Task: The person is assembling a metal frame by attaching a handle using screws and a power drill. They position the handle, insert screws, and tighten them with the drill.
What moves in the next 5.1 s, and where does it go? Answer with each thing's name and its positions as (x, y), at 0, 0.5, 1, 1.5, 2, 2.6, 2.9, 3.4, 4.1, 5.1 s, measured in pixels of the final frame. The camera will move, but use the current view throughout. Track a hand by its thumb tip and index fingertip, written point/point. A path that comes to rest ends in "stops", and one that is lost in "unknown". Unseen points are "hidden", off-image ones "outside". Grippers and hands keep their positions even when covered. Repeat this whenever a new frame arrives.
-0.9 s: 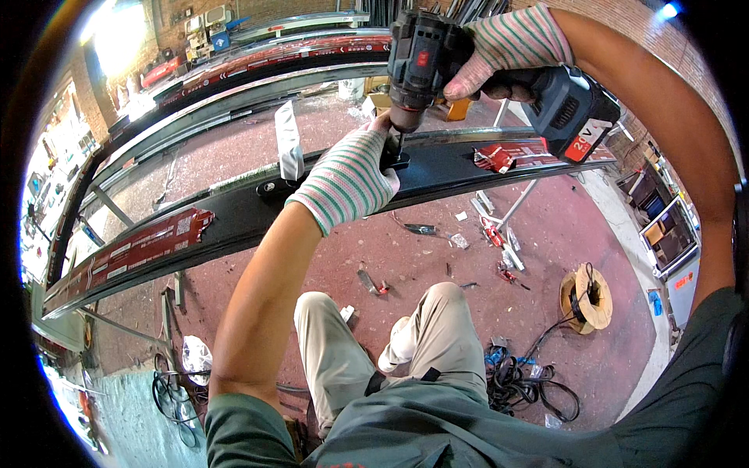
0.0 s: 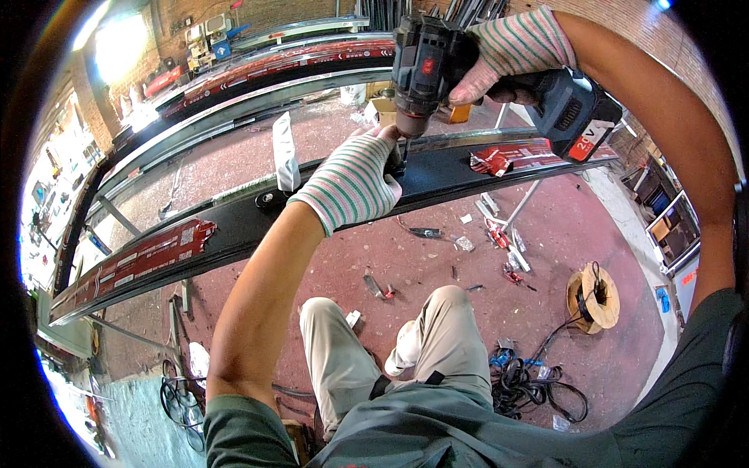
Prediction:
cordless power drill: (482, 70) (589, 95) (628, 125) (557, 143) (551, 151) stops
long silver screw: hidden hidden (386, 146) (403, 129) (392, 192) hidden hidden hidden (427, 168) (429, 164)
left hand: (389, 172)/(400, 144) (384, 160)/(400, 145) (380, 119)/(407, 113) (367, 111)/(391, 76) (336, 184)/(352, 140) (429, 332)/(436, 312) (392, 263)/(385, 240) (369, 242)/(371, 222) (360, 256)/(365, 252) (369, 284)/(372, 284)
right hand: (452, 101)/(481, 107) (566, 78)/(549, 67) (611, 108)/(614, 116) (558, 159)/(542, 120) (568, 165)/(546, 133) (437, 344)/(426, 331) (462, 295)/(450, 260) (414, 175)/(409, 151) (413, 185)/(396, 163) (413, 189)/(394, 164)

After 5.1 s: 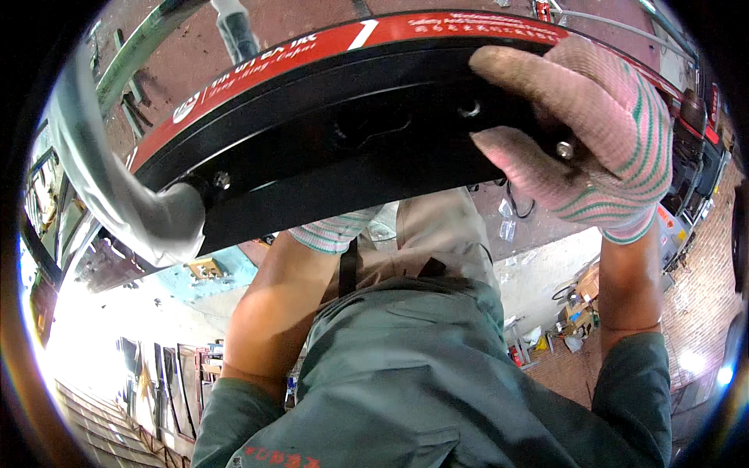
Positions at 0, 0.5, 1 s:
left hand: (361, 137)/(367, 113) (379, 136)/(385, 111) (434, 271)/(444, 226)
right hand: (496, 139)/(487, 60) (511, 130)/(501, 60) (534, 270)/(526, 254)

